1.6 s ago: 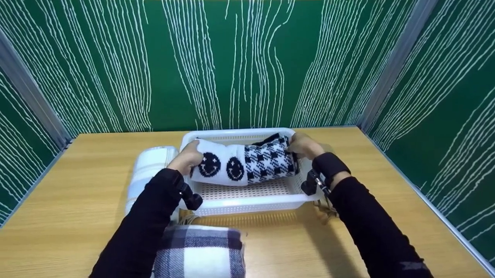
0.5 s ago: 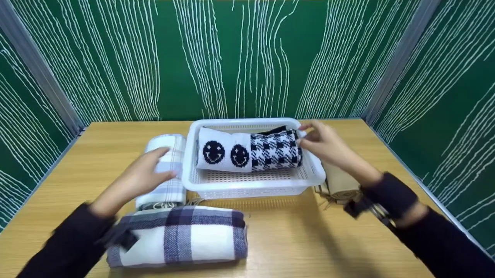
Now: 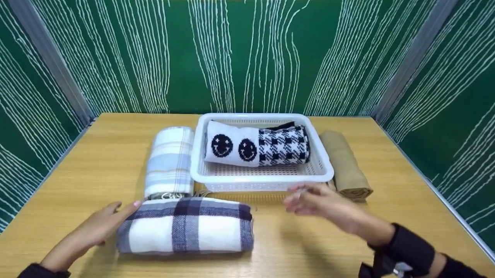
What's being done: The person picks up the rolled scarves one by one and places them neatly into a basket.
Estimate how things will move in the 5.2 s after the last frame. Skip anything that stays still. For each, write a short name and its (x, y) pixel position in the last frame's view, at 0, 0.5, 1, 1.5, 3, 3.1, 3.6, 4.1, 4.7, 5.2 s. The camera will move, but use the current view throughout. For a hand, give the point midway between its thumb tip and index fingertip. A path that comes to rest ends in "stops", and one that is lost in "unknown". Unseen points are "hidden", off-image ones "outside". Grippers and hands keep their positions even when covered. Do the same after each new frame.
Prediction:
purple and white plaid scarf: (185, 225) (185, 226) (186, 227) (189, 233) (264, 148) (263, 150) (262, 156) (261, 159) stops
left hand: (141, 199) (147, 206) (150, 213) (152, 220) (224, 139) (224, 142) (224, 146) (224, 154) (224, 161) (222, 153)
right hand: (303, 193) (273, 228) (259, 217) (257, 217) (324, 136) (322, 139) (316, 149) (316, 152) (314, 159) unknown

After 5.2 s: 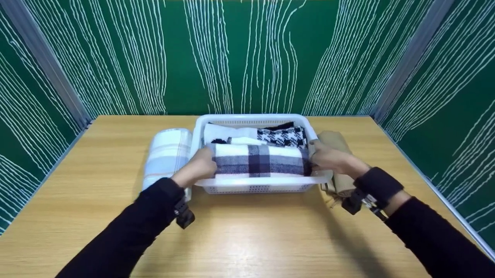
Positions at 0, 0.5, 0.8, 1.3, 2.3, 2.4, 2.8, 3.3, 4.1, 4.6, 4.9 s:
light blue and white plaid scarf: (167, 161) (167, 161) (170, 165) (171, 166) (140, 200) (140, 204) (140, 224) (168, 239) (231, 241) (266, 238) (265, 238)
left hand: (220, 154) (184, 144) (183, 157) (184, 163) (145, 205) (141, 210) (143, 225) (173, 240) (234, 244) (264, 240) (266, 236)

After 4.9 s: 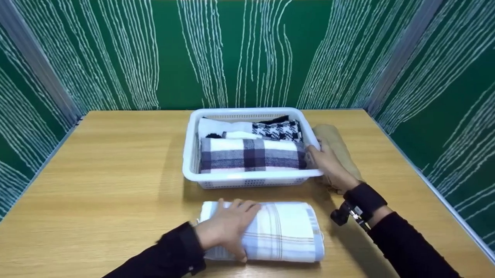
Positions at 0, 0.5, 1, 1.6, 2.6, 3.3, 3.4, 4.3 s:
light blue and white plaid scarf: (261, 231) (260, 231) (260, 230) (265, 232) (266, 179) (267, 125) (267, 120) (253, 107)
left hand: (262, 229) (203, 210) (227, 213) (229, 217) (213, 164) (217, 116) (218, 111) (219, 100)
right hand: (323, 139) (341, 194) (317, 216) (306, 209) (330, 157) (334, 107) (332, 104) (308, 97)

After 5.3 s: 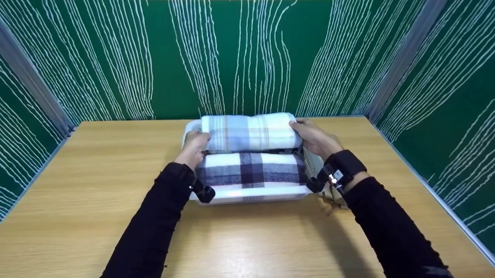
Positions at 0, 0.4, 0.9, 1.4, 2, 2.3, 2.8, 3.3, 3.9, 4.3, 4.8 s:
tan rolled scarf: (334, 187) (334, 187) (334, 187) (351, 185) (367, 203) (376, 216) (383, 238) (381, 251) (336, 253) (296, 249) (264, 246)
left hand: (219, 132) (204, 132) (199, 156) stops
right hand: (301, 121) (326, 119) (359, 153) (345, 164) (355, 180) (364, 192) (379, 218) (381, 231) (342, 236) (307, 236) (278, 238)

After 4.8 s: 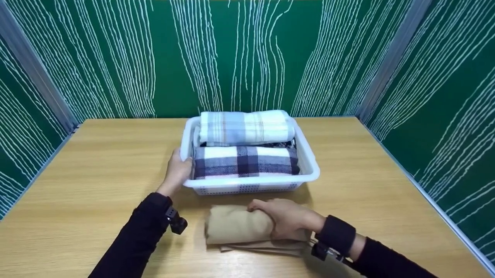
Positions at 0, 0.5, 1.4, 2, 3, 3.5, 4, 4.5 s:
tan rolled scarf: (258, 226) (251, 227) (254, 227) (253, 226) (256, 197) (254, 158) (250, 151) (251, 155)
left hand: (198, 152) (199, 153) (203, 213) (223, 214) (218, 186) (220, 151) (221, 142) (216, 148)
right hand: (272, 224) (266, 224) (319, 203) (296, 206) (302, 174) (300, 138) (295, 132) (294, 139)

